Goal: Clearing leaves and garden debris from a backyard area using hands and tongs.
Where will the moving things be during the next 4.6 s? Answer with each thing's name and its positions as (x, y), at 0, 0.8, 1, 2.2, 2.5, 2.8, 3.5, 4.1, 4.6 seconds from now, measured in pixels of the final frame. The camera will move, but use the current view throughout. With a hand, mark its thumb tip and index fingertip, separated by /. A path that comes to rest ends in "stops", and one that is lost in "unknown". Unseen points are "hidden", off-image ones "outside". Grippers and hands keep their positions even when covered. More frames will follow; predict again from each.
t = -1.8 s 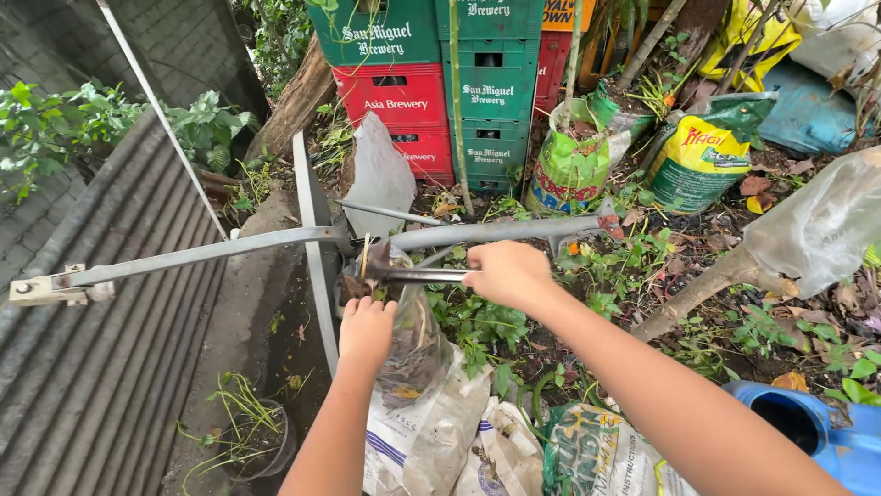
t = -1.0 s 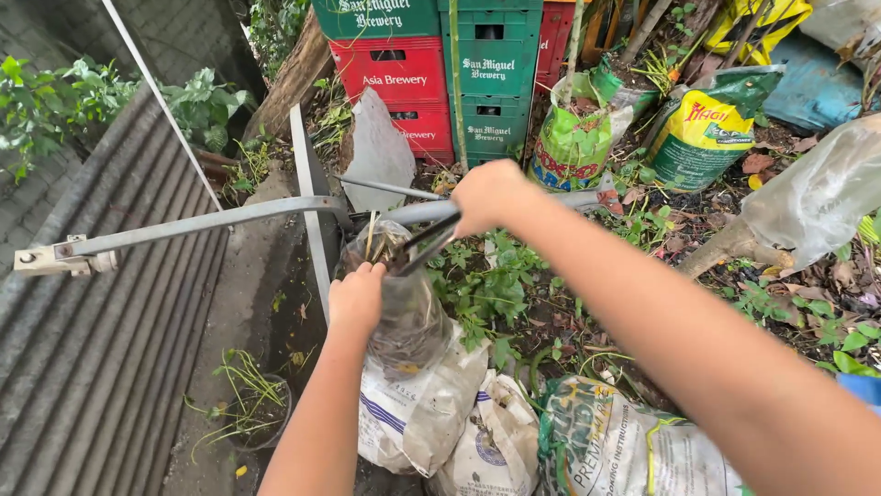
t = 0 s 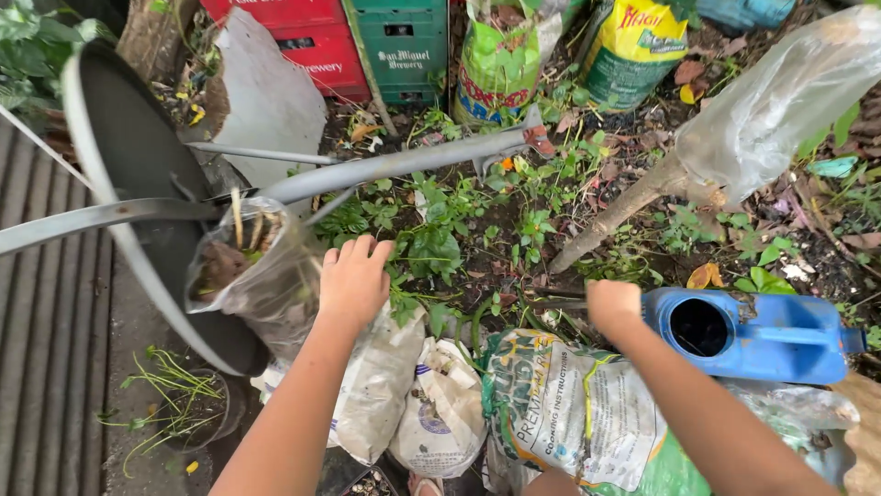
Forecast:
long metal tongs: (562, 299) (533, 294) (562, 281) (534, 303) (534, 310) (550, 301) (545, 291) (538, 290) (555, 288)
bunch of brown dried leaves: hidden hidden hidden hidden hidden (530, 262) (520, 275) (519, 277) (526, 267)
left hand: (380, 274)/(387, 247) (440, 279)/(445, 261) (454, 279)/(460, 262) (466, 289)/(471, 273) (464, 289)/(470, 272) (465, 284)/(471, 268) (448, 292)/(453, 277) (453, 296)/(457, 282) (450, 281)/(455, 266)
right hand: (597, 295)/(598, 298) (558, 296)/(555, 295) (589, 280)/(588, 281) (550, 303)/(549, 304) (553, 313)/(552, 315) (575, 302)/(574, 301) (568, 292)/(567, 293) (551, 293)/(553, 292) (582, 295)/(579, 291)

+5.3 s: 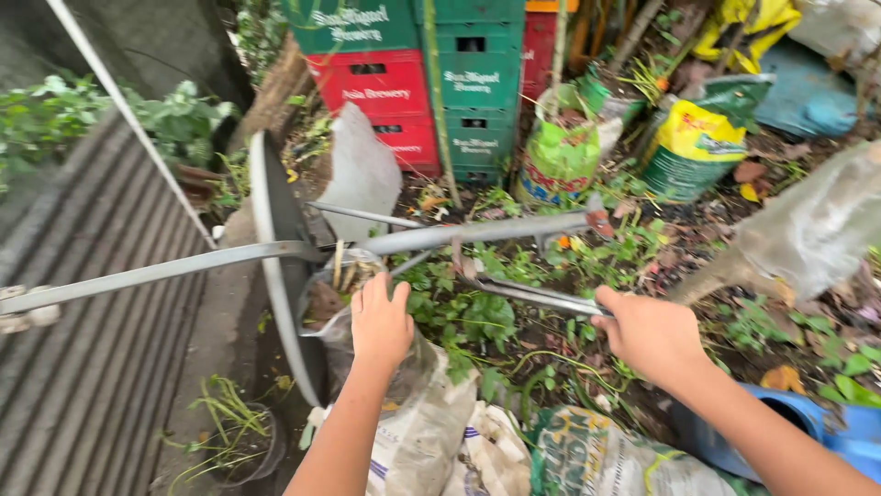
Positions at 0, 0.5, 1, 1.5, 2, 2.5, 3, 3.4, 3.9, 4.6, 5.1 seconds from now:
long metal tongs: (540, 296) (394, 280) (449, 257) (541, 279) (616, 384) (598, 357) (589, 353) (595, 347) (619, 344) (634, 315) (565, 257)
clear plastic bag of leaves: (361, 331) (375, 331) (383, 336) (375, 320) stops
bunch of brown dried leaves: (464, 266) (317, 287) (345, 282) hidden hidden hidden hidden hidden hidden hidden hidden
red string with dried leaf: hidden hidden hidden hidden hidden hidden hidden hidden (585, 329) (567, 302) (472, 250)
left hand: (405, 314)/(405, 291) (353, 327)/(357, 320) (362, 318)/(360, 315) (387, 310)/(385, 299) (477, 318)/(480, 307) (505, 329)/(508, 319) (506, 337)/(510, 328) (509, 340)/(513, 330) (515, 329)/(519, 321) (505, 301)/(508, 292) (407, 285)/(402, 270)
right hand: (596, 319)/(606, 310) (446, 278)/(461, 275) (482, 245)/(498, 271) (591, 270)/(590, 306) (647, 399)/(656, 400) (615, 367)/(616, 363) (608, 361)/(610, 360) (615, 360)/(616, 359) (638, 357)/(643, 354) (676, 341)/(686, 348) (634, 296)/(638, 304)

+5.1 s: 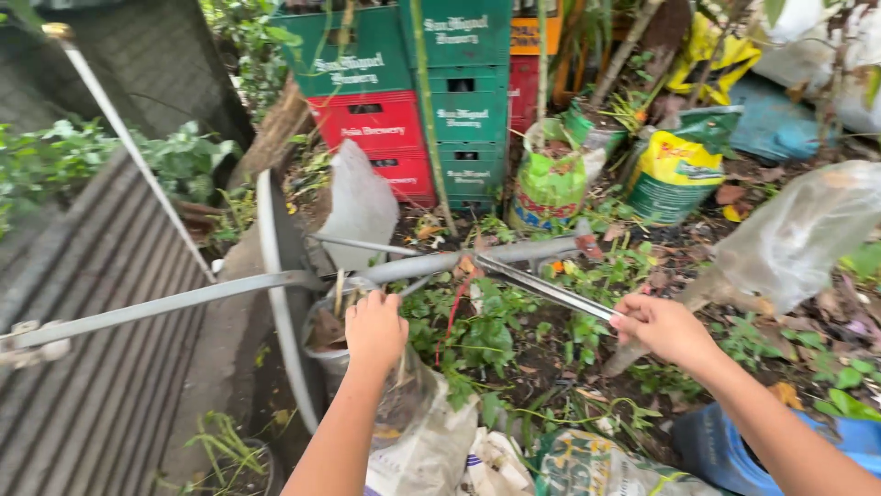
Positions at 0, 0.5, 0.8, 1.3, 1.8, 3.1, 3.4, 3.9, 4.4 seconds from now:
long metal tongs: (548, 289) (426, 257) (412, 336) (394, 327) (387, 339) (561, 342) (613, 400) (629, 414) (605, 370)
clear plastic bag of leaves: (383, 365) (369, 367) (370, 372) (369, 365) (378, 377) (361, 369) stops
red string with dried leaf: (461, 285) (339, 244) (326, 336) (347, 337) hidden hidden hidden hidden (405, 335)
left hand: (400, 320)/(396, 306) (344, 359)/(345, 357) (338, 367)/(348, 357) (329, 364)/(338, 353) (343, 367)/(361, 353) (406, 347)/(412, 325) (480, 358)/(488, 341) (525, 357)/(531, 345) (532, 363)/(536, 353)
right hand: (613, 324)/(618, 332) (484, 291)/(493, 294) (466, 347)/(476, 339) (446, 312)/(440, 309) (403, 316)/(410, 318) (629, 354)/(637, 380) (654, 428)/(663, 452) (653, 413)/(654, 409) (628, 379)/(630, 376)

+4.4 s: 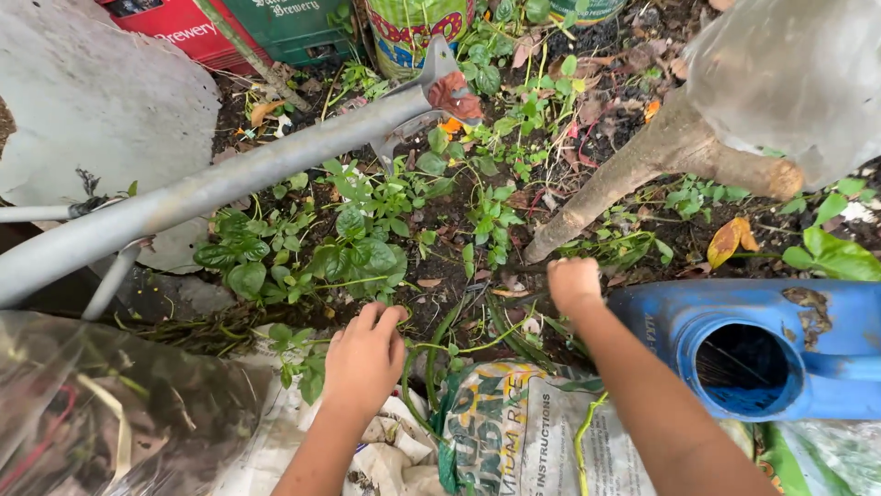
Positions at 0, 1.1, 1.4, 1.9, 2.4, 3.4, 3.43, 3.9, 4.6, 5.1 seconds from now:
long metal tongs: (530, 269) (539, 290) (550, 309) (530, 291) (554, 320) (530, 312) (530, 313) (535, 317) (542, 308) (553, 303)
left hand: (395, 335)/(399, 316) (403, 347)/(408, 331) (401, 351)/(405, 334) (397, 350)/(401, 334) (407, 352)/(411, 335) (399, 363)/(403, 348) (398, 363)/(402, 348) (391, 364)/(396, 349) (388, 367)/(392, 351) (384, 367)/(387, 352)
right hand: (559, 276)/(562, 269) (577, 301)/(589, 299) (582, 318)/(602, 315) (552, 296)/(569, 296) (580, 327)/(602, 321) (556, 307)/(556, 296) (557, 309)/(558, 297) (563, 311)/(563, 300) (573, 306)/(571, 302) (590, 297)/(585, 295)

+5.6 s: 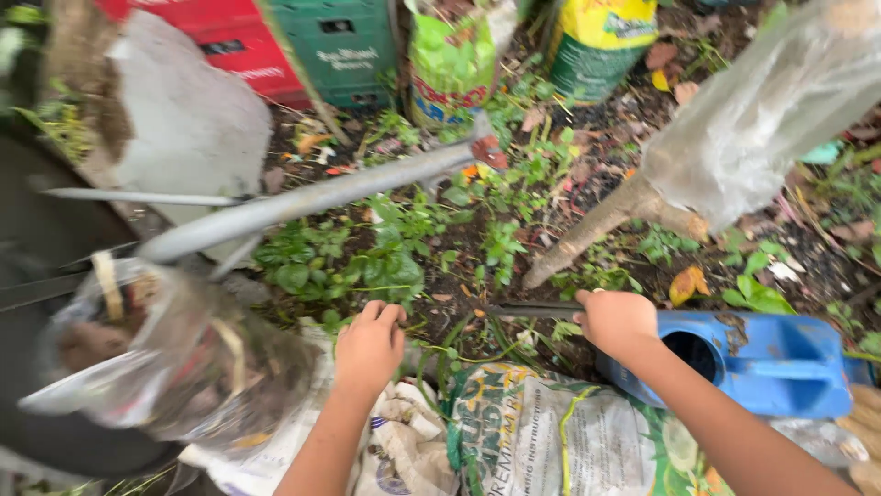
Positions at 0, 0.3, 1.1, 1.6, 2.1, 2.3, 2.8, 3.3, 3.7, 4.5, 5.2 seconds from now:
long metal tongs: (537, 310) (470, 294) (101, 325) (336, 285) (549, 332) (580, 353) (575, 353) (586, 337) (596, 343) (591, 310) (619, 299)
clear plastic bag of leaves: (182, 358) (182, 358) (212, 350) (205, 354) stops
small clump of dark leaf litter: (487, 309) (375, 294) outside hidden hidden hidden hidden hidden hidden hidden hidden
left hand: (396, 329)/(399, 318) (302, 329)/(302, 313) (132, 373)/(125, 373) (145, 363)/(131, 348) (329, 334)/(332, 313) (369, 342)/(373, 324) (408, 345)/(412, 329) (412, 349)/(416, 334) (400, 338)/(406, 323) (397, 323)/(403, 308) (435, 322)/(442, 305)
right hand: (577, 317)/(585, 308) (528, 304)/(545, 291) (161, 315)/(201, 275) (403, 256)/(439, 259) (585, 336)/(610, 322) (617, 351)/(621, 351) (595, 349)/(598, 345) (609, 333)/(611, 332) (625, 335)/(626, 336) (617, 318)/(620, 316) (645, 290)/(654, 287)

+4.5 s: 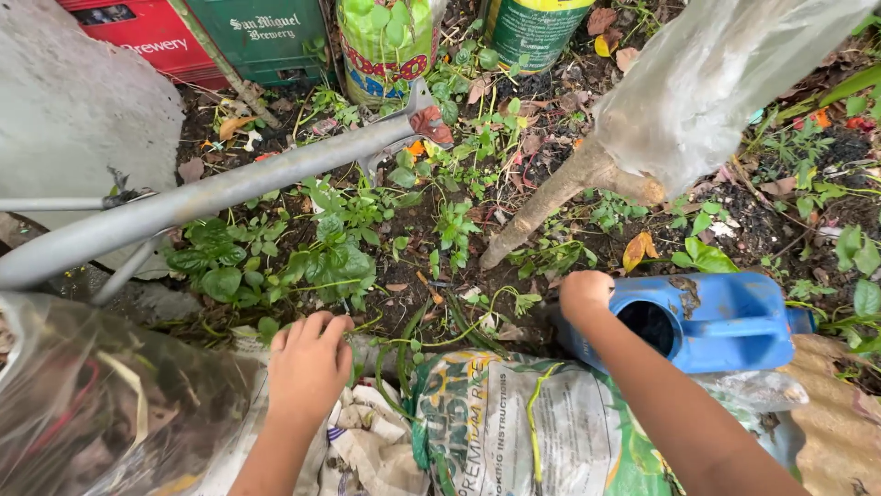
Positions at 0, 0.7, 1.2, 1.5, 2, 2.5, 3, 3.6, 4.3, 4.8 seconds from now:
long metal tongs: (551, 299) (577, 283) (560, 294) (554, 294) (565, 289) (423, 297) (78, 386) (394, 318) (478, 325) (449, 303)
small brown dried leaves: hidden hidden hidden hidden (539, 284) (326, 290) outside outside hidden hidden
left hand: (342, 344)/(347, 325) (388, 332)/(394, 313) (411, 334)/(416, 315) (407, 336)/(411, 321) (403, 333)/(407, 318) (247, 357)/(247, 336) (41, 456)/(15, 436) (75, 453)/(56, 431) (253, 378)/(254, 362) (291, 376)/(293, 363)
right hand: (577, 305)/(579, 302) (600, 273)/(608, 268) (584, 290)/(586, 287) (578, 291)/(579, 288) (602, 285)/(605, 283) (493, 305)/(512, 296) (189, 349)/(236, 351) (452, 292)/(470, 350) (499, 331)/(507, 327) (467, 305)/(467, 292)

